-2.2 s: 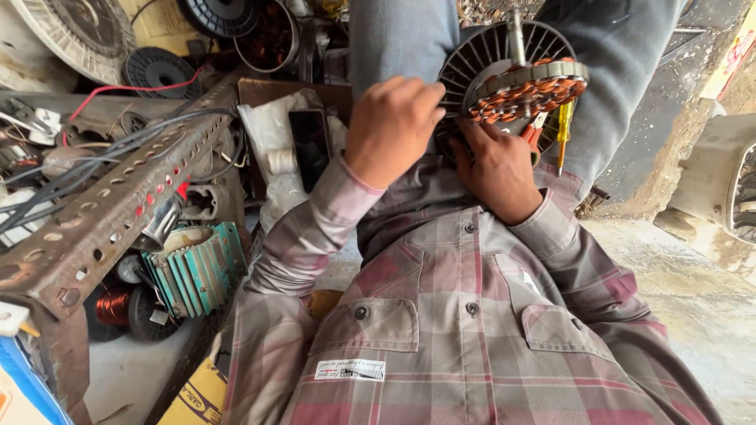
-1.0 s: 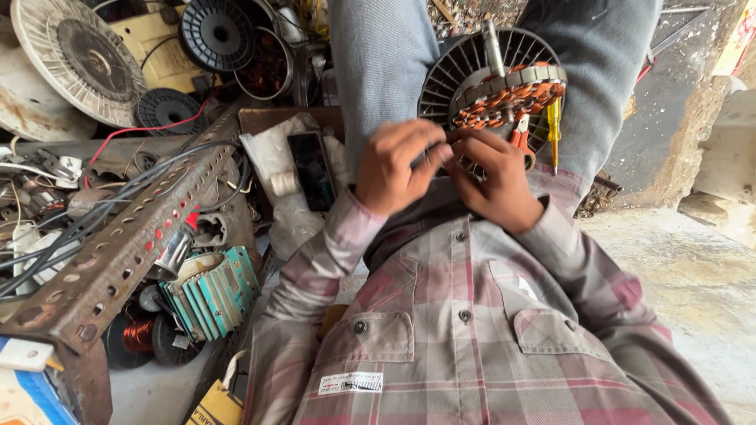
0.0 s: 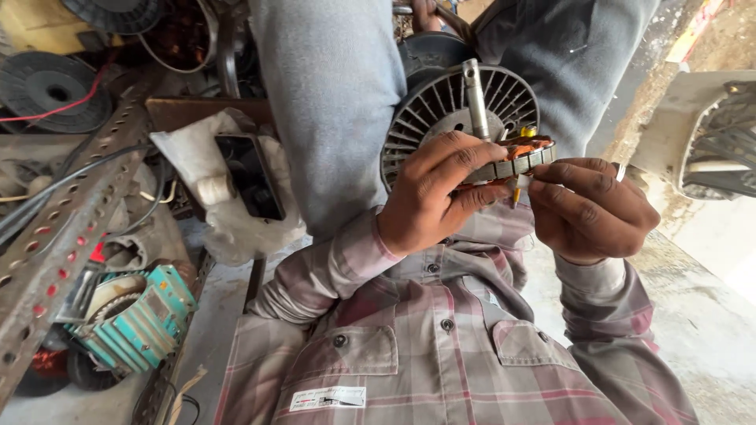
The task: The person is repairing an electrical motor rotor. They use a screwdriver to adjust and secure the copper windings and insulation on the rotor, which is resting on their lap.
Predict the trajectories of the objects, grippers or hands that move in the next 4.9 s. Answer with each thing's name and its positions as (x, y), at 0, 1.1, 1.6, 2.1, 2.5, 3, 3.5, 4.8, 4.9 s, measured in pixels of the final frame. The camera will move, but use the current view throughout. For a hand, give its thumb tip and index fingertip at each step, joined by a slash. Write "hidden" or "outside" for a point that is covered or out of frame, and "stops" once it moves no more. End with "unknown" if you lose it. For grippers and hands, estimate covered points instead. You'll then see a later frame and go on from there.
copper-wound motor rotor with shaft: (494, 163) (489, 161) (490, 159) (455, 178) (472, 162) (478, 163) (483, 157) (470, 150) (470, 149)
small white insulation piece: (523, 182) (508, 182) (511, 184) (514, 186) (516, 188) (497, 181) (511, 179) (493, 180) (491, 180)
left hand: (511, 190)/(505, 141) (495, 185)/(491, 161) (495, 180)/(495, 153) (471, 255)/(451, 215) (472, 174)/(476, 152) (488, 192)/(486, 164) (487, 185)/(494, 148) (471, 179)/(480, 148) (468, 180)/(477, 149)
right hand: (533, 176)/(539, 182) (521, 174)/(518, 179) (524, 176)/(529, 182) (490, 247)/(496, 244) (528, 185)/(532, 191) (508, 177)/(511, 181) (520, 176)/(527, 181) (500, 180)/(507, 181) (499, 181)/(505, 181)

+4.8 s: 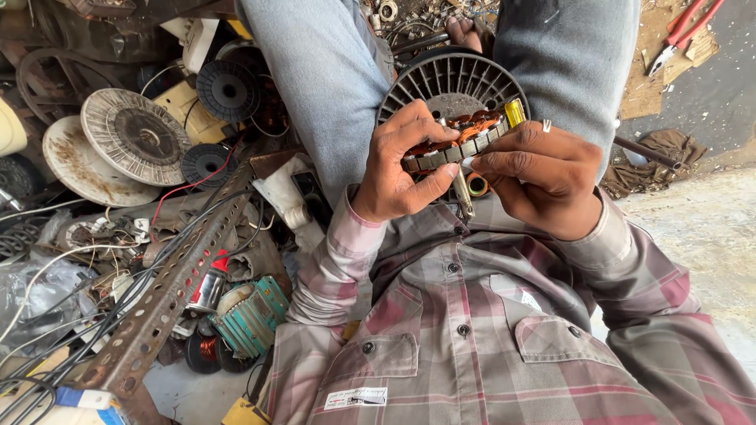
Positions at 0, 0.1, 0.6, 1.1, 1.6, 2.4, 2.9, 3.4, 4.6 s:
copper-wound motor rotor with shaft: (454, 142) (453, 141) (452, 138) (453, 145) (455, 149) (462, 155) (464, 138) (474, 139) (458, 132)
small white insulation piece: (469, 163) (468, 163) (463, 156) (466, 167) (478, 188) hidden hidden hidden hidden
left hand: (452, 167)/(453, 137) (451, 168)/(450, 139) (454, 161)/(452, 132) (458, 175)/(454, 138) (479, 193)/(459, 153) (484, 198)/(474, 171) (478, 163)/(460, 130) (486, 159)/(469, 130) (434, 50)/(440, 21)
right hand: (481, 163)/(478, 161) (481, 164)/(476, 161) (477, 159)/(471, 155) (473, 170)/(484, 150) (484, 191)/(494, 175) (487, 199)/(511, 195) (522, 154)/(534, 145) (487, 169)/(494, 167) (488, 149)/(439, 144)

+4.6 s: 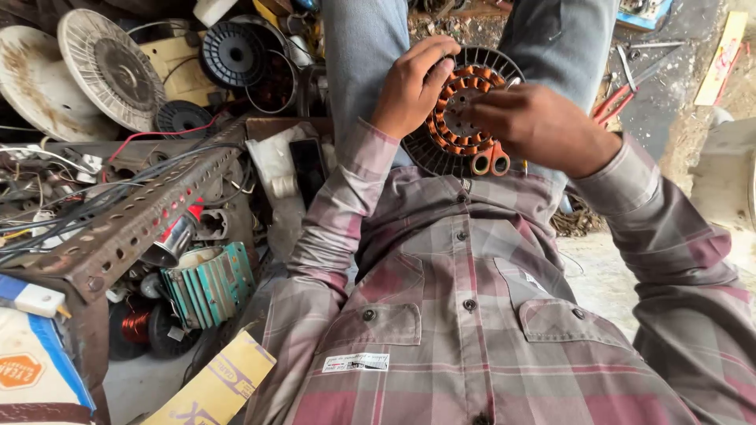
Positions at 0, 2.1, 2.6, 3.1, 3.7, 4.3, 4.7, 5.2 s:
yellow-handled screwdriver: (506, 124) (506, 124) (528, 123) (517, 137) (501, 134) (503, 131) (553, 145) (508, 127)
left hand: (466, 46)/(471, 30) (429, 130)/(435, 114) (447, 133)/(443, 127) (445, 125)/(451, 114) (432, 128)/(431, 124) (429, 123)/(440, 119) (429, 131)/(428, 134) (426, 140)/(427, 136)
right hand: (490, 125)/(459, 112) (527, 71)/(530, 62) (516, 143)/(536, 111) (505, 132)/(527, 129) (485, 129)/(502, 126) (488, 130)/(504, 124) (527, 145)/(538, 128) (474, 151)/(484, 139)

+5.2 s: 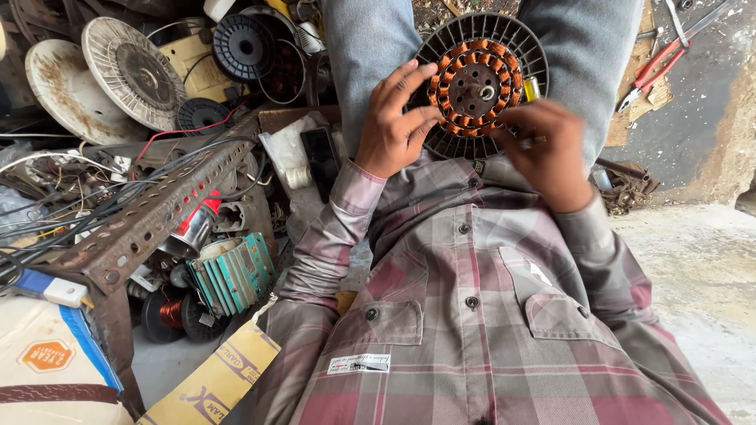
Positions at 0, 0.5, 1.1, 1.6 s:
left hand: (440, 117)/(441, 112) (478, 115)/(488, 77) (501, 120)/(504, 96) (469, 110)/(470, 88)
right hand: (494, 126)/(504, 111) (480, 115)/(482, 108) (496, 122)/(499, 121) (494, 138)/(499, 128)

